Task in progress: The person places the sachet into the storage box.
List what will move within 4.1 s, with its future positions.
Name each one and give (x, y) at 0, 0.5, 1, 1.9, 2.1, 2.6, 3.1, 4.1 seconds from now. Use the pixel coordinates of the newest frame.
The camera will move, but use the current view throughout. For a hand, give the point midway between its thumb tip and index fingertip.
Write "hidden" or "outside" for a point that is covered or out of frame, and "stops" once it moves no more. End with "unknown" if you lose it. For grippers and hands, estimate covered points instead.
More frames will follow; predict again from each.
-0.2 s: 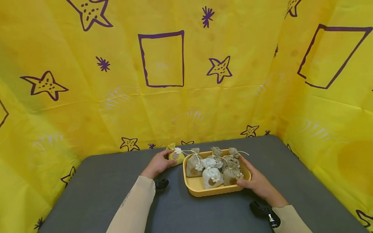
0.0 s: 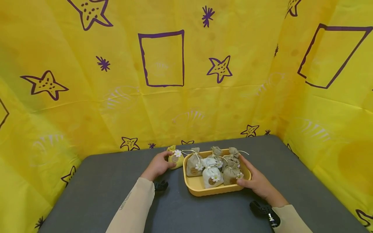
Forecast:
yellow fabric sachet with white flower: (175, 159) (170, 173) (174, 176) (167, 168) (167, 164) (186, 163) (195, 172) (199, 177)
left hand: (172, 160) (166, 169) (172, 174) (165, 168) (165, 164) (183, 162) (195, 170) (198, 177)

